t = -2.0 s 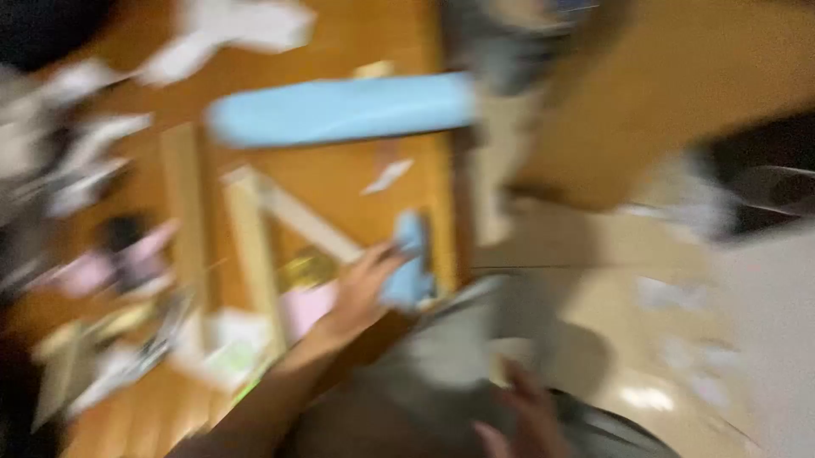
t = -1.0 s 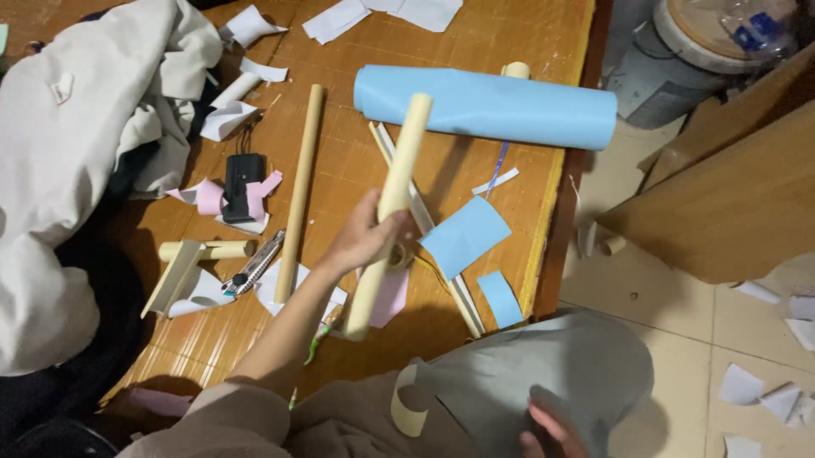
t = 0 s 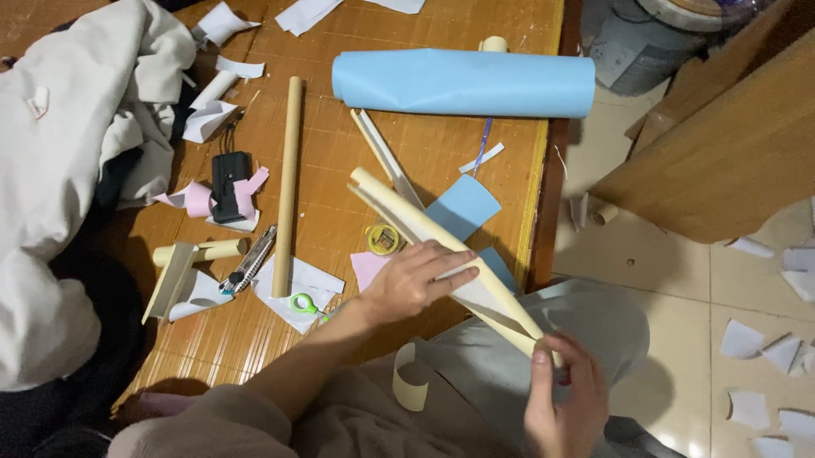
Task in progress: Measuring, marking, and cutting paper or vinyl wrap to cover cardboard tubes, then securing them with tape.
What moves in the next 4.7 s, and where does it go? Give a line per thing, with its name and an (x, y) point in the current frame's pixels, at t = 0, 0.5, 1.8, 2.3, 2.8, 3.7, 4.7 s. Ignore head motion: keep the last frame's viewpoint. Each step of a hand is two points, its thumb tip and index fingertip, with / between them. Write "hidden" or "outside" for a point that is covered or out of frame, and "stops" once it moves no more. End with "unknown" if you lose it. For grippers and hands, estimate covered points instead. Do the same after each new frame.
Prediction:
curled cream vinyl sheet with white backing: (461, 270) (510, 299) hidden hidden (568, 325) (508, 181) (488, 176)
green-handled scissors: (315, 310) (315, 310) (315, 310) (290, 318) (305, 328) (471, 247) (354, 186)
long brown cardboard tube: (288, 187) (288, 187) (288, 187) (288, 187) (288, 187) (288, 187) (249, 154)
larger blue paper rectangle: (461, 209) (461, 209) (461, 209) (461, 209) (461, 209) (461, 209) (336, 164)
long narrow curled vinyl strip: (405, 188) (405, 188) (405, 188) (405, 188) (405, 188) (405, 188) (286, 161)
yellow tape measure: (383, 239) (383, 239) (383, 239) (383, 239) (383, 239) (383, 239) (346, 265)
creased white paper piece: (297, 291) (297, 291) (297, 291) (297, 291) (297, 291) (297, 291) (326, 294)
left hand: (457, 275)/(476, 267) (495, 332)/(516, 323) (345, 280)/(346, 250) (287, 334)/(276, 305) (291, 340)/(292, 321) (456, 271)/(454, 255) (349, 212)/(336, 193)
right hand: (538, 358)/(545, 348) (508, 405)/(530, 367) unknown

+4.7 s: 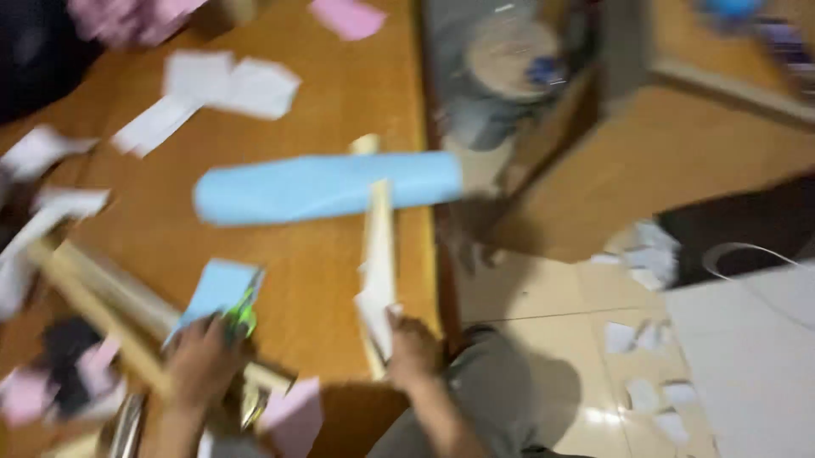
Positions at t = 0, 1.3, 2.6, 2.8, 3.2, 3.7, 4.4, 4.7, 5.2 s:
curled cream vinyl sheet with white backing: (378, 277) (392, 281) (346, 301) (323, 314) (321, 296) (338, 309) stops
green-handled scissors: (243, 312) (266, 296) stops
translucent green ruler: outside outside outside outside (356, 322) (333, 327) (319, 311) (331, 315) (329, 319)
long brown cardboard tube: (99, 316) (135, 327) stops
larger blue paper rectangle: (216, 295) (232, 285) stops
long narrow curled vinyl strip: (153, 309) (186, 300) stops
creased white paper piece: (229, 445) (217, 456) stops
metal utility knife: (127, 426) outside outside stops
left hand: (244, 335)/(223, 318) (81, 449)/(53, 454) outside outside (357, 304)/(338, 281) (337, 319)/(332, 299) (326, 308)/(314, 289) (340, 314)/(324, 290) (345, 323)/(323, 294)
right hand: (404, 357)/(394, 311) (405, 383)/(402, 321) (381, 393)/(362, 338) (384, 381)/(355, 344) (380, 376)/(375, 351) (376, 384)/(372, 328) (370, 384)/(370, 321) (371, 387)/(371, 322) (362, 389)/(374, 322)

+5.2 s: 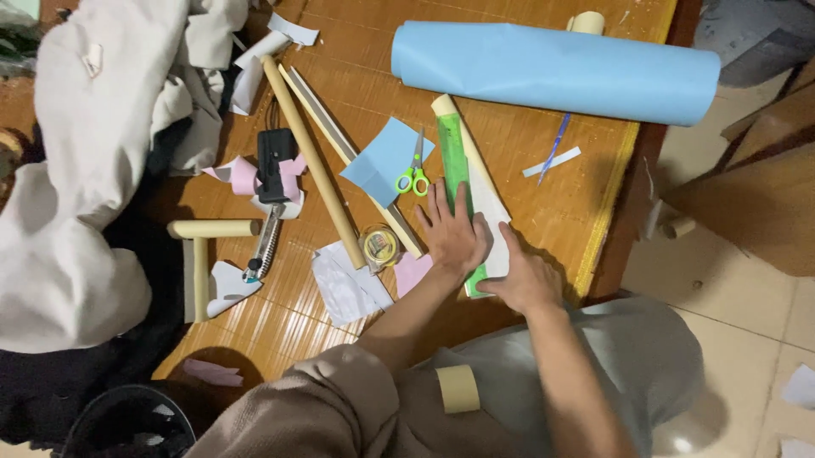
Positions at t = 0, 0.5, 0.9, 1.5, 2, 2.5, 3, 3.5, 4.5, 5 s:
curled cream vinyl sheet with white backing: (476, 197) (477, 201) (471, 187) (483, 199) (484, 197) (477, 204) (465, 192) (477, 202) (476, 220) (483, 210)
green-handled scissors: (415, 169) (413, 178) (503, 231) (438, 230) (437, 220) stops
translucent green ruler: (461, 206) (466, 206) (466, 206) (466, 206) (472, 212) (468, 214) (461, 215) (465, 217) (471, 230) (502, 257)
blue ballpoint pen: (554, 148) (554, 148) (554, 148) (554, 148) (554, 148) (556, 150) (474, 205) (500, 204) (484, 219) (486, 220)
left hand: (476, 218)/(462, 184) (423, 196)/(408, 170) (503, 237)/(499, 210) (446, 250)/(433, 202) (493, 272)/(482, 215) (495, 276)/(480, 218) (493, 270)/(468, 226) (497, 279)/(479, 220) (466, 279)/(476, 277) (477, 266)/(475, 268)
right hand: (475, 283)/(507, 226) (479, 287)/(505, 230) (489, 283)/(511, 229) (506, 275)/(500, 238) (497, 276)/(501, 250) (547, 177)/(555, 152) (450, 213)/(442, 211) (492, 213)/(486, 227) (490, 238)/(495, 205) (493, 234)/(501, 205)

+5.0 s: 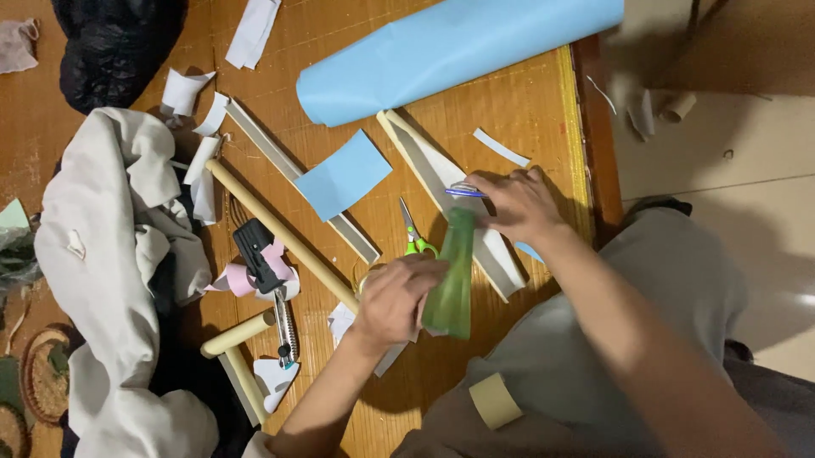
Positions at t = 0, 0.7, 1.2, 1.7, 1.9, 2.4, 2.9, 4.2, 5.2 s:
curled cream vinyl sheet with white backing: (450, 197) (452, 198) (450, 198) (450, 208) (449, 209) (448, 209) (443, 195) (428, 165) (428, 162)
translucent green ruler: (452, 274) (460, 258) (459, 260) (467, 264) (468, 271) stops
blue ballpoint pen: (469, 193) (474, 188) (476, 223) (473, 240) (476, 235) (478, 233) (478, 219) (461, 176) (462, 172)
left hand: (443, 282)/(446, 281) (465, 286)/(462, 288) (461, 281)/(454, 214) (482, 289)/(442, 211) (482, 297)/(441, 222) (482, 296)/(441, 225) (478, 303)/(442, 228) (479, 309)/(441, 228) (480, 311)/(444, 230)
right hand: (470, 216)/(466, 183) (472, 209)/(483, 176) (488, 244)/(503, 240) (502, 276)/(477, 223) (502, 278)/(483, 223) (499, 278)/(482, 218) (492, 261)/(479, 198) (487, 225)/(468, 157) (488, 225)/(469, 157)

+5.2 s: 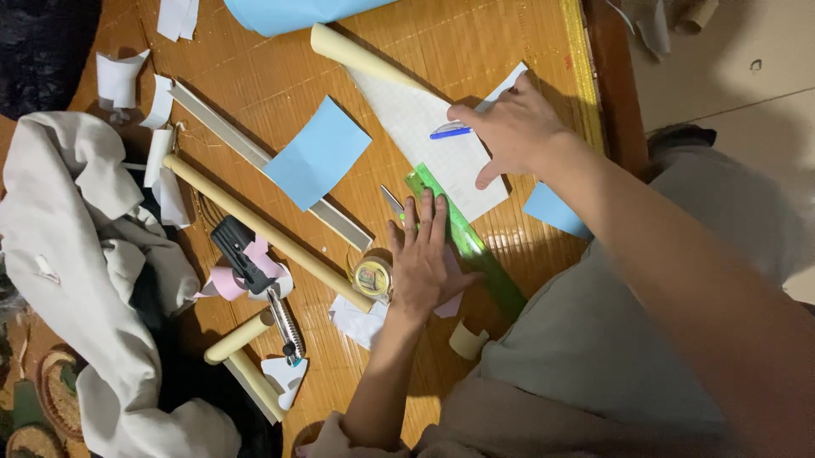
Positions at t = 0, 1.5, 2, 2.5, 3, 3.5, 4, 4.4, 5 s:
curled cream vinyl sheet with white backing: (414, 125) (411, 123) (407, 120) (386, 120) (395, 119) (394, 117) stops
translucent green ruler: (467, 242) (469, 239) (462, 238) (450, 234) stops
blue ballpoint pen: (453, 131) (453, 131) (450, 132) (437, 140) (422, 123) (447, 123) (449, 129) (452, 135) (452, 141)
left hand: (486, 279)/(440, 198) (493, 283)/(441, 199) (488, 257)/(438, 195) (473, 214)/(449, 174) (496, 205)/(457, 178) (494, 208)/(459, 180) stops
right hand: (487, 187)/(459, 113) (485, 186)/(454, 113) (467, 182)/(453, 116) (443, 155)/(468, 139) (418, 104)/(442, 145) (426, 103)/(433, 135) (433, 124)/(425, 138) (429, 172)/(428, 162) (430, 170)/(428, 161)

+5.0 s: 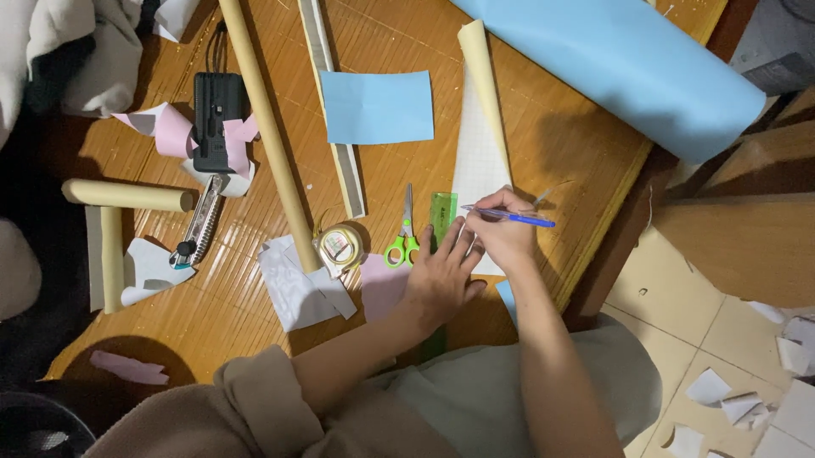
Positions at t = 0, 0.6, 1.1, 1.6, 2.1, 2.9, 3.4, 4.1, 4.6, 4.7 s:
curled cream vinyl sheet with white backing: (484, 150) (481, 150) (478, 145) (487, 140) (484, 146) (450, 167) (445, 165) (447, 183) stops
translucent green ruler: (439, 277) (438, 277) (439, 274) (441, 269) (430, 260) (451, 251) (435, 235) (442, 249) (449, 251) (448, 252)
blue ballpoint pen: (509, 216) (543, 214) (501, 215) (505, 220) (514, 222) (508, 244) (512, 239) (535, 245) (575, 222) (574, 222)
left hand: (485, 285)/(478, 244) (486, 286)/(480, 243) (457, 276)/(444, 213) (462, 256)/(444, 190) (453, 225)/(435, 170) (500, 201)/(527, 186) (493, 192)/(516, 174) (463, 238)/(503, 192) (469, 246)/(499, 194) (468, 246)/(499, 194)
right hand: (472, 218)/(477, 210) (516, 196)/(501, 181) (504, 221)/(518, 203) (485, 221)/(527, 190) (476, 243)/(531, 192) (484, 266)/(520, 206) (488, 265)/(518, 198) (529, 226)/(538, 215) (564, 196)/(546, 201) (552, 198)/(543, 203)

